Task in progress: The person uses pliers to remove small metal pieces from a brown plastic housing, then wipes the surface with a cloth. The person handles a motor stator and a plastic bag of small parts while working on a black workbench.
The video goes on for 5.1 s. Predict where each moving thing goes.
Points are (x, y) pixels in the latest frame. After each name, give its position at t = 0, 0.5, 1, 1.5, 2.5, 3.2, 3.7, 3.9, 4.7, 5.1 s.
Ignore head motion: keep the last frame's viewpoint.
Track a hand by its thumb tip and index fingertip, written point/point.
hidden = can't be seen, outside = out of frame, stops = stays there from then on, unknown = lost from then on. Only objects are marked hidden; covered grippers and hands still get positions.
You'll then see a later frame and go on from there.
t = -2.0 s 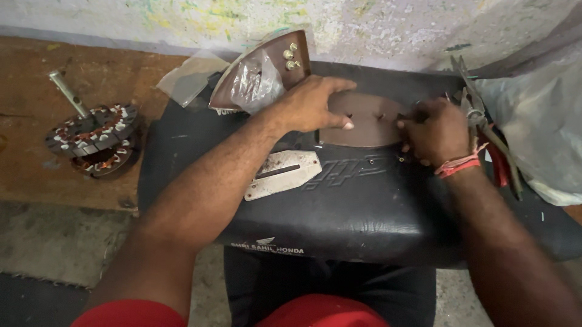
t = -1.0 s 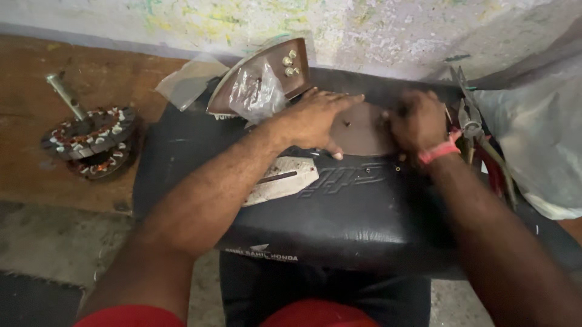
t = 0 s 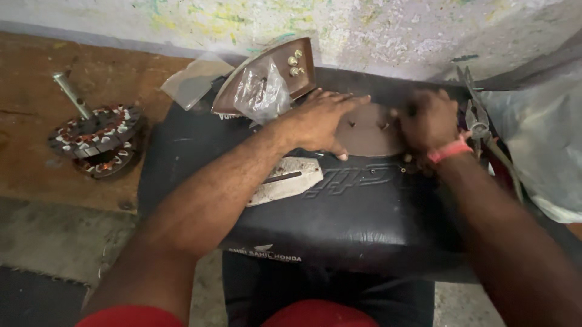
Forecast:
right hand: (393, 114)/(409, 113) (393, 116)/(408, 114) (395, 117)/(409, 116) (395, 122)/(409, 122) (398, 138)/(412, 135) (392, 114)/(405, 113) (389, 110)/(404, 108) (395, 128)/(407, 129) (392, 114)/(405, 113) (398, 139)/(410, 138)

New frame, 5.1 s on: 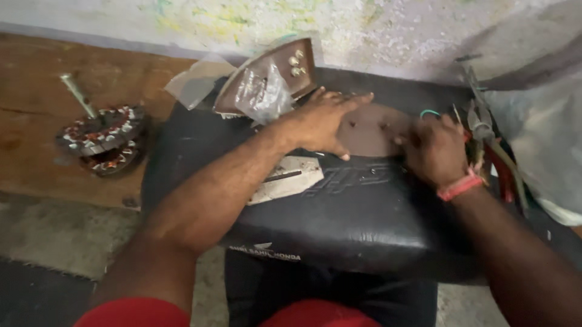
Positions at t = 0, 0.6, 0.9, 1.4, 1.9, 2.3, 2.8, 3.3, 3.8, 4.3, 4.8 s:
brown iron soleplate: (370, 129) (370, 129) (370, 129) (370, 129) (370, 129) (370, 129) (389, 116) (389, 100) (381, 114) (377, 117) (377, 118)
small dark sandpaper piece: hidden hidden hidden hidden (412, 95) (434, 89) (426, 99) (431, 90) (408, 103) (408, 88) (414, 111)
left hand: (343, 162)/(367, 94) (344, 162)/(370, 94) (345, 162)/(370, 95) (346, 167)/(369, 95) (344, 169)/(369, 92) (346, 166)/(377, 88) (356, 152)/(407, 104) (354, 107)/(408, 99) (348, 151)/(394, 77) (346, 154)/(384, 78) (366, 128)/(383, 68)
right hand: (400, 138)/(412, 137) (400, 127)/(413, 125) (400, 129)/(411, 130) (394, 122)/(406, 118) (393, 106)/(410, 103) (446, 81)/(451, 90) (439, 77)/(430, 91) (442, 67)/(438, 81) (418, 82)/(421, 93) (420, 79)/(426, 84) (406, 125)/(414, 115)

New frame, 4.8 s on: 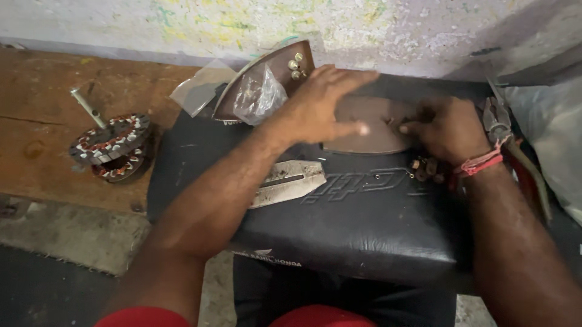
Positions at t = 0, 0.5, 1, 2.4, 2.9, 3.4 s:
slotted heating element plate: (286, 183) (286, 183) (288, 185) (387, 115) (399, 105) (395, 102)
small dark sandpaper piece: (417, 115) (410, 123) (434, 102) hidden hidden hidden
left hand: (363, 136)/(377, 74) (354, 107)/(360, 78) (306, 185)/(310, 144) (351, 75)/(370, 101) (354, 90)/(361, 86) (373, 104)/(352, 58)
right hand: (410, 131)/(418, 120) (397, 128)/(411, 121) (444, 100)/(458, 100) (420, 99)/(430, 75) (429, 96)/(435, 74) (416, 105)/(425, 95)

